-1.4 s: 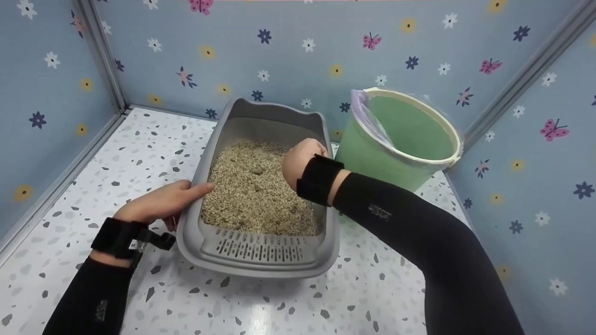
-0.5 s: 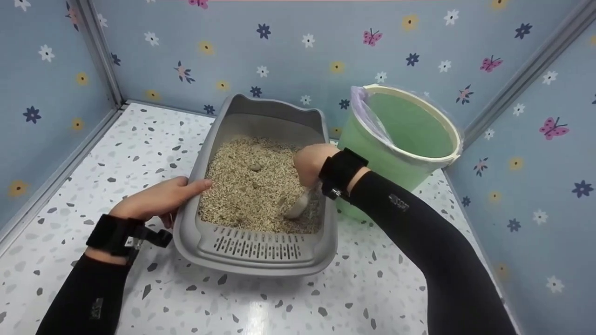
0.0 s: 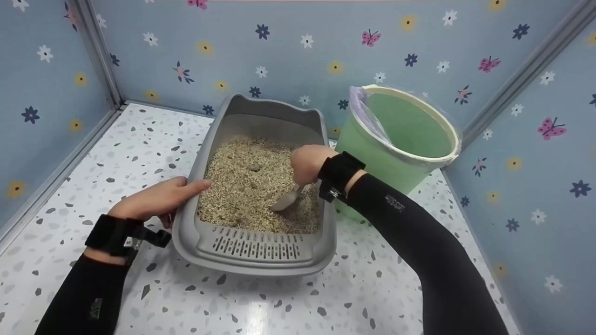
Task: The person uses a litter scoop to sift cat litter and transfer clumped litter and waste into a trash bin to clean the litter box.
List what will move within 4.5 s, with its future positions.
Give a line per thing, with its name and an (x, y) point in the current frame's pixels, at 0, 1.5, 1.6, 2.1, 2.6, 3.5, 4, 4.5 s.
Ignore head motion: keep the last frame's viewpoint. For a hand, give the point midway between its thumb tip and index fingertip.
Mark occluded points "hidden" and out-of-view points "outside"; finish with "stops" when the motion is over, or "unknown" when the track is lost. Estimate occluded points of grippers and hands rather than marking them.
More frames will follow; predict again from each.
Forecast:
white slotted litter scoop: (287, 199) (254, 182) (252, 182) (241, 179) (239, 179) (237, 178) (235, 176) (234, 171)
right hand: (298, 172) (270, 175) (265, 176) (253, 179) (252, 177) stops

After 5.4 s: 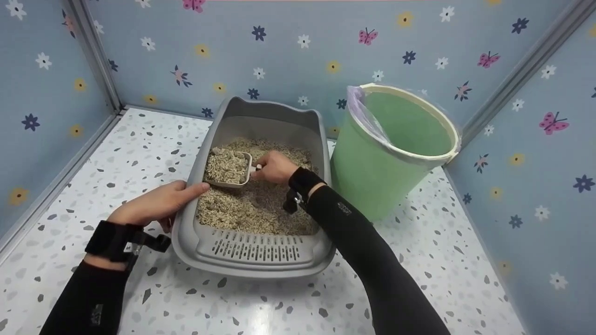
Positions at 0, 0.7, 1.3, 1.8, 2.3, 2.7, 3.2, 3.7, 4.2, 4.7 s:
white slotted litter scoop: (232, 169) (233, 168) (233, 168) (237, 162) (247, 157) (255, 156) (261, 153) (274, 160) (280, 160) (279, 159)
right hand: (246, 170) (248, 171) (249, 173) (253, 169) (265, 168) (273, 169) (280, 168) (293, 175) (296, 173) (297, 170)

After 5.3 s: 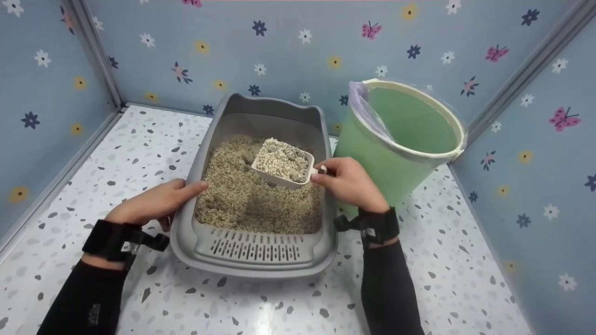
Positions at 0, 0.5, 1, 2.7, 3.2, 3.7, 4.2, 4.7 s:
white slotted litter scoop: (285, 166) (280, 164) (282, 173) (287, 180) (279, 172) (282, 176) (288, 181) (277, 178)
bunch of gray litter clumps: (286, 162) (281, 159) (284, 165) (287, 172) (278, 167) (284, 170) (294, 174) (283, 173)
right hand: (302, 172) (301, 175) (304, 182) stops

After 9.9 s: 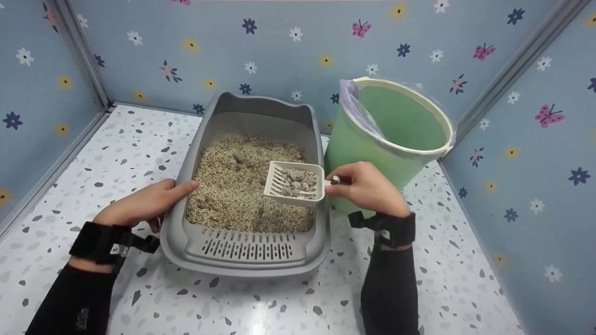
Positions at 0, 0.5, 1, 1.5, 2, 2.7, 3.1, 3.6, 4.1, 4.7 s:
white slotted litter scoop: hidden hidden hidden (291, 181) (281, 183) (281, 183) (278, 182) (299, 167) (375, 104) (394, 103)
bunch of gray litter clumps: hidden hidden hidden (292, 181) (281, 182) (282, 182) (279, 181) (301, 166) (376, 105) (398, 105)

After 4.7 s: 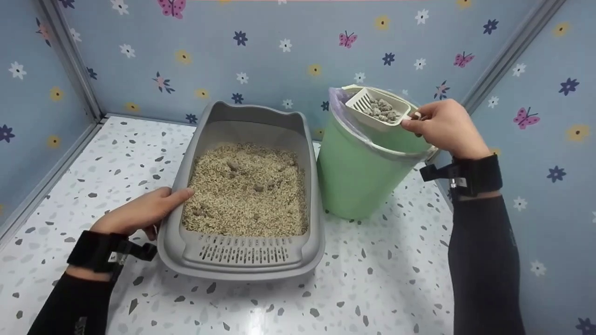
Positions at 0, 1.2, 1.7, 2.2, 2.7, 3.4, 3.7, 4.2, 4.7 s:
white slotted litter scoop: (380, 109) (385, 112) (387, 110) (390, 108) (397, 94) (315, 125) (296, 144) (286, 175) (294, 190)
right hand: (397, 125) (404, 119) (418, 109) (417, 109) (415, 112) (341, 133) (320, 147) (301, 163) (289, 160)

